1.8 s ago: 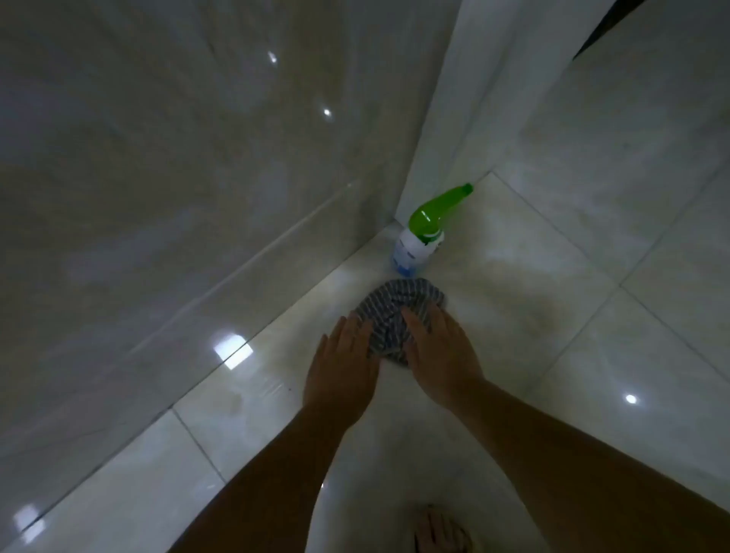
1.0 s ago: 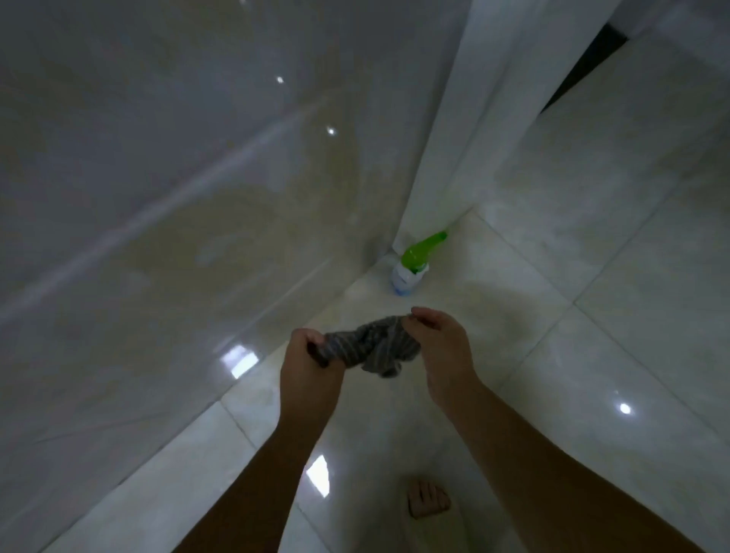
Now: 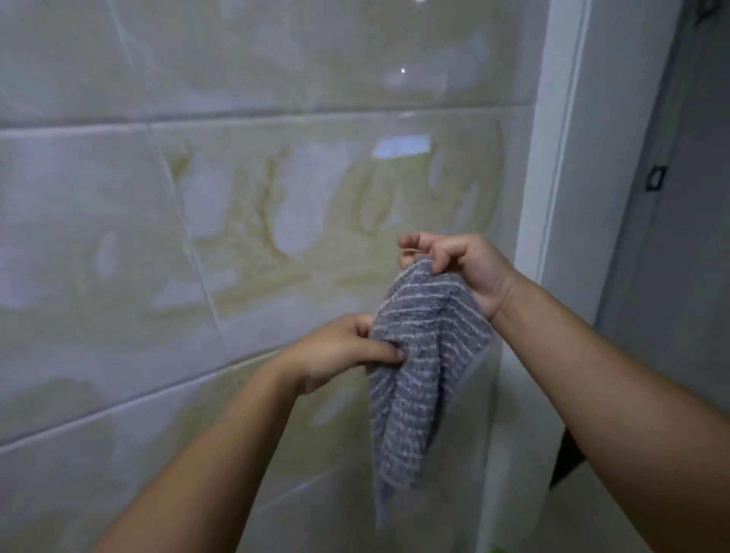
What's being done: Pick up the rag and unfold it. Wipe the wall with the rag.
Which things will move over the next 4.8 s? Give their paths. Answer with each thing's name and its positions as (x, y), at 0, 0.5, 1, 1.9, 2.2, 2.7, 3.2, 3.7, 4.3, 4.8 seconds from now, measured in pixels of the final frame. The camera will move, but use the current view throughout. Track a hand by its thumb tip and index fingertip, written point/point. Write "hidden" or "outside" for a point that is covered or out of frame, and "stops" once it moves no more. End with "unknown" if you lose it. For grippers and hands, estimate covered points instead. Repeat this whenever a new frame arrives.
gray striped rag: (422, 365) (295, 287) (250, 290) (346, 131) (346, 99) (300, 31) outside outside outside outside
left hand: (403, 364)/(409, 351) (308, 224)/(321, 226) (256, 201)/(243, 231) (234, 89)/(239, 47) (209, 24)/(231, 1) outside outside outside outside outside
right hand: (436, 272)/(401, 251) (348, 270)/(338, 277) (288, 226)/(271, 235) (434, 41)/outside (431, 12)/outside outside outside outside outside outside

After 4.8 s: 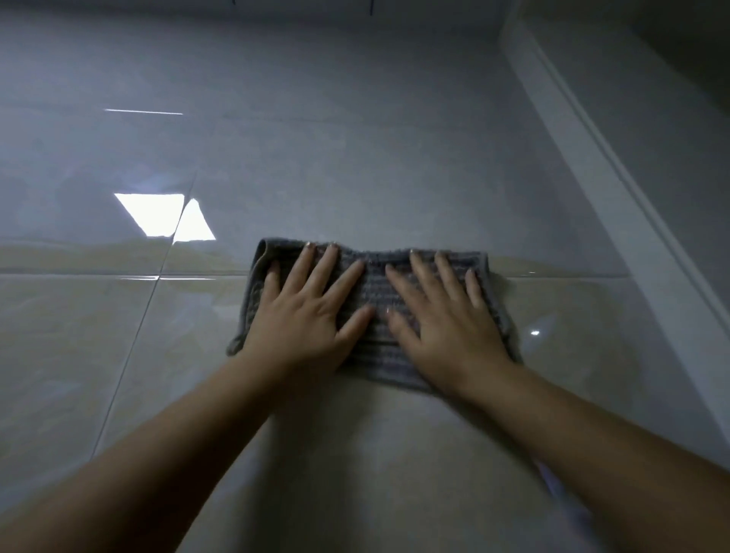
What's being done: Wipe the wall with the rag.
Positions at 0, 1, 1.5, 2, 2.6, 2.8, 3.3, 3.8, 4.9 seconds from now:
gray striped rag: (376, 314) (519, 311) (541, 363) (387, 302) (238, 347) (228, 342) (192, 409) (196, 469) (374, 459)
left hand: (368, 304)/(357, 250) (532, 300)/(504, 249) (559, 358)/(529, 294) (378, 288)/(365, 238) (216, 337)/(215, 276) (205, 331)/(209, 271) (164, 417)/(177, 340) (169, 481)/(173, 396) (371, 484)/(345, 400)
right hand: (392, 307)/(392, 259) (537, 311)/(532, 268) (567, 369)/(560, 313) (399, 298)/(407, 253) (241, 350)/(265, 295) (233, 341)/(261, 287) (208, 416)/(234, 352) (202, 476)/(233, 396) (399, 474)/(407, 400)

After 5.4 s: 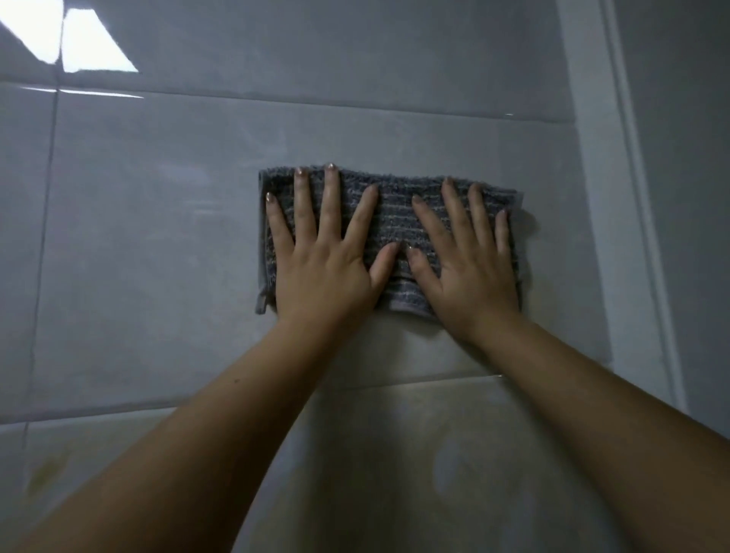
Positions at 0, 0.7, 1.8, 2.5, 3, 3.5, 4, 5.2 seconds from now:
gray striped rag: (392, 244) (445, 294) (444, 329) (188, 341) outside outside outside outside
left hand: (390, 244)/(363, 187) (447, 307)/(420, 246) (441, 335)/(420, 274) (161, 352)/(138, 285) outside outside outside outside
right hand: (413, 251)/(422, 198) (466, 304)/(473, 252) (464, 327)/(476, 275) (191, 336)/(212, 273) outside outside outside outside

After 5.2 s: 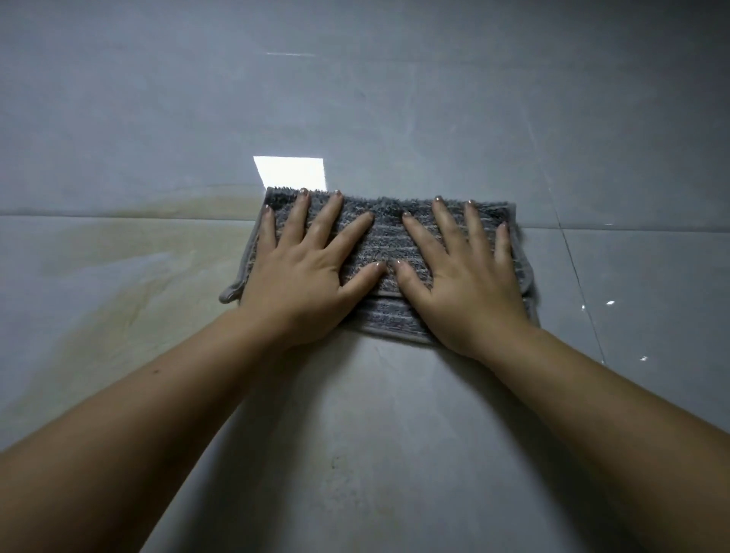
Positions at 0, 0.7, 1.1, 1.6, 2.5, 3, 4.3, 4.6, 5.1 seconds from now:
gray striped rag: (386, 262) (263, 285) (272, 262) (150, 274) (71, 223) (104, 331) (85, 423) (165, 413) (264, 342)
left hand: (381, 261)/(370, 203) (245, 287)/(248, 227) (244, 256)/(244, 202) (119, 279)/(134, 223) (56, 227)/(42, 182) (59, 326)/(72, 261) (60, 410)/(62, 332) (131, 411)/(138, 333) (247, 349)/(237, 283)
right hand: (399, 261)/(408, 208) (271, 280)/(292, 226) (265, 252)/(297, 206) (143, 265)/(168, 209) (58, 225)/(75, 175) (96, 327)/(135, 268) (96, 418)/(136, 343) (174, 413)/(210, 338) (276, 354)/(300, 293)

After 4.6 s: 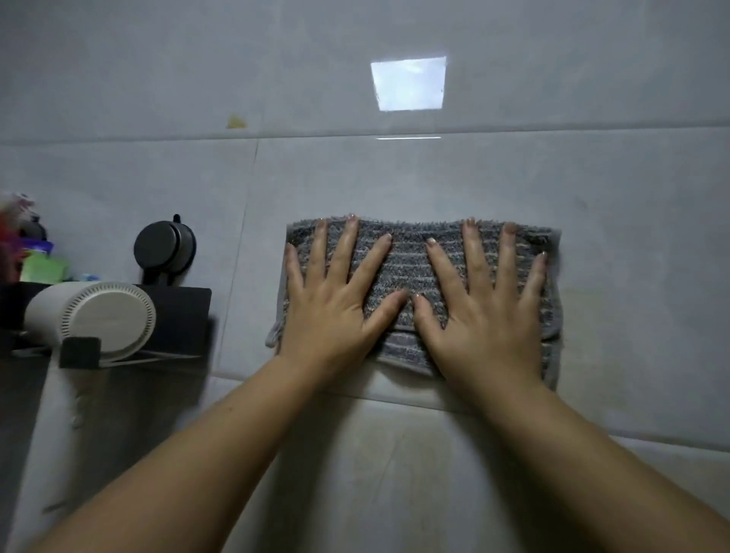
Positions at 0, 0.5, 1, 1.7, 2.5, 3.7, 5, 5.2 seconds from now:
gray striped rag: (414, 296) (486, 246) (488, 320) (637, 341) (660, 358) (324, 363) outside (706, 500)
left hand: (398, 292)/(382, 236) (479, 251)/(457, 194) (488, 312)/(461, 251) (644, 338)/(597, 271) (615, 355)/(590, 289) (306, 370)/(289, 312) (729, 447)/(686, 368) (675, 494)/(640, 414)
right hand: (423, 297)/(440, 242) (501, 256)/(515, 203) (504, 327)/(507, 272) (659, 341)/(660, 277) (660, 355)/(674, 290) (330, 372)/(341, 315) outside (715, 500)/outside

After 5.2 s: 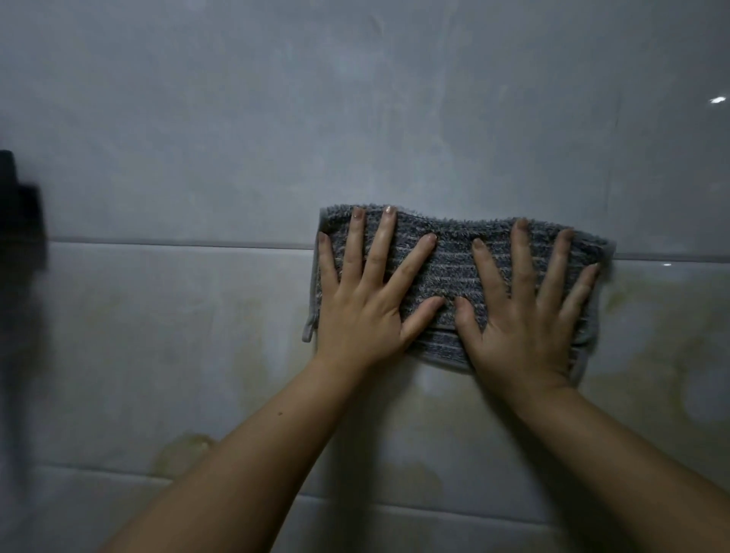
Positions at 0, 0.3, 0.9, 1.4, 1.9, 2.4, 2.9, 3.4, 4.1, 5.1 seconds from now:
gray striped rag: (454, 292) (360, 303) (192, 286) (135, 336) (127, 325) (149, 427) (251, 303) (326, 318) (455, 302) (455, 436)
left hand: (432, 290)/(419, 235) (332, 301)/(318, 249) (168, 287)/(150, 237) (122, 333)/(101, 287) (109, 333)/(91, 287) (142, 420)/(119, 375) (234, 315)/(216, 266) (312, 314)/(293, 262) (449, 304)/(428, 250) (439, 434)/(427, 380)
right hand: (464, 293)/(483, 238) (363, 303)/(377, 249) (190, 290)/(197, 239) (142, 341)/(141, 295) (129, 333)/(127, 283) (163, 429)/(156, 386) (267, 317)/(269, 269) (343, 326)/(347, 275) (473, 313)/(492, 265) (460, 433)/(477, 392)

